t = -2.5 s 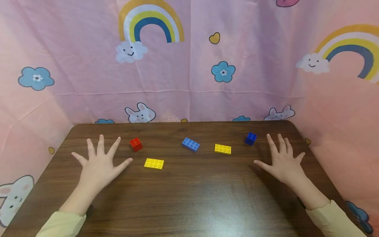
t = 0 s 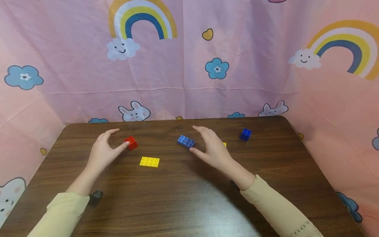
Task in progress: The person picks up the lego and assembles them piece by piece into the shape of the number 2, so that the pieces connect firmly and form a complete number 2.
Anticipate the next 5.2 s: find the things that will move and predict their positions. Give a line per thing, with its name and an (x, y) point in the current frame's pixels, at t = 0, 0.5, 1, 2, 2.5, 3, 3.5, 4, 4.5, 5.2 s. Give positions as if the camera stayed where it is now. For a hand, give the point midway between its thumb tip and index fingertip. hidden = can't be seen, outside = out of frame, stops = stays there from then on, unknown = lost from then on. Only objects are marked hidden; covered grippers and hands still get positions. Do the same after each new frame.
red square lego brick: (131, 143) (131, 143) (131, 143) (131, 143) (131, 142) (131, 143) (132, 144) (135, 144) (140, 144) (153, 146)
flat yellow lego plate: (149, 162) (149, 162) (149, 162) (149, 162) (149, 161) (151, 162) (159, 163) (169, 163) (178, 163) (184, 164)
left hand: (118, 136) (122, 137) (124, 138) (126, 140) (127, 141) (125, 143) (125, 142) (129, 142) (134, 140) (147, 143)
right hand: (186, 137) (171, 142) (160, 147) (148, 158) (147, 162) (150, 163) (158, 164) (167, 164) (176, 164) (181, 165)

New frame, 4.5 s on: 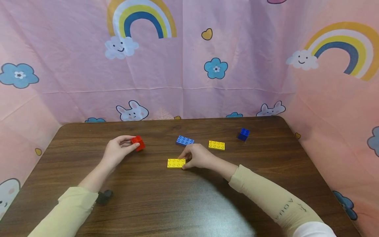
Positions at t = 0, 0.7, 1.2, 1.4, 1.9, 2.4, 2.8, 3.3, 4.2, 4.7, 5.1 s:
red square lego brick: (138, 144) (152, 146) (161, 147) (164, 148) (175, 152) (180, 155) (182, 156) (182, 158) (182, 159) stops
flat yellow lego plate: (176, 163) (182, 164) (186, 164) (187, 164) (187, 164) (187, 164) (188, 164) stops
left hand: (132, 140) (146, 143) (155, 144) (157, 146) (168, 150) (173, 152) (176, 154) (176, 156) (176, 159) stops
right hand: (174, 164) (180, 165) (184, 165) stops

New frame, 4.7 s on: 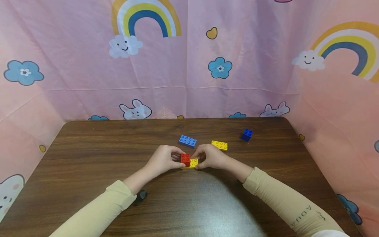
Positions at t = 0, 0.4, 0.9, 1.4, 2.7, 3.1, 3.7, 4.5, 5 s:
right hand: (187, 164) (187, 164) (187, 164) (187, 164) (187, 164) (187, 164) (187, 164) (188, 155) (190, 142)

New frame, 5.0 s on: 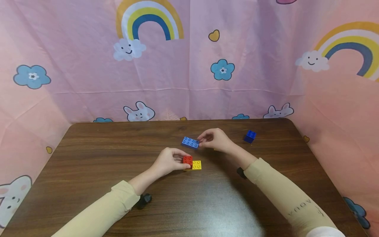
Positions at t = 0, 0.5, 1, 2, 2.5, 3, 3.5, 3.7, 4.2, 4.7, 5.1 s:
light blue long lego brick: (190, 143) (190, 143) (190, 143) (190, 142) (190, 143) (191, 143) (193, 141) (195, 141) (195, 139) (197, 140) (199, 141)
right hand: (193, 143) (190, 141) (188, 140) (184, 143) (183, 144) (184, 144) (187, 142) (188, 141) (189, 140) (190, 141) (192, 141)

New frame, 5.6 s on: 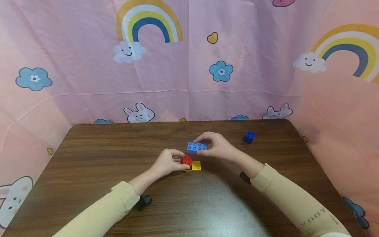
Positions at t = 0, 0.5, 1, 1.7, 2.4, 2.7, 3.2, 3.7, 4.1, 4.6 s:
light blue long lego brick: (197, 147) (194, 154) (192, 157) stops
right hand: (190, 148) (186, 155) (185, 158) (185, 159) (182, 159) (182, 160) (182, 162) stops

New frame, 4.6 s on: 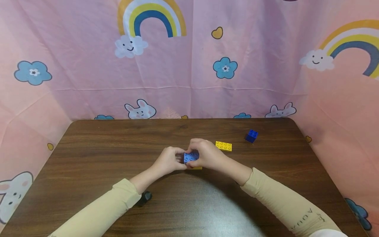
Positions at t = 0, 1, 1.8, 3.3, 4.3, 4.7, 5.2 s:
right hand: (181, 160) (184, 159) (191, 159) (200, 149) (214, 135) (221, 131) (229, 126)

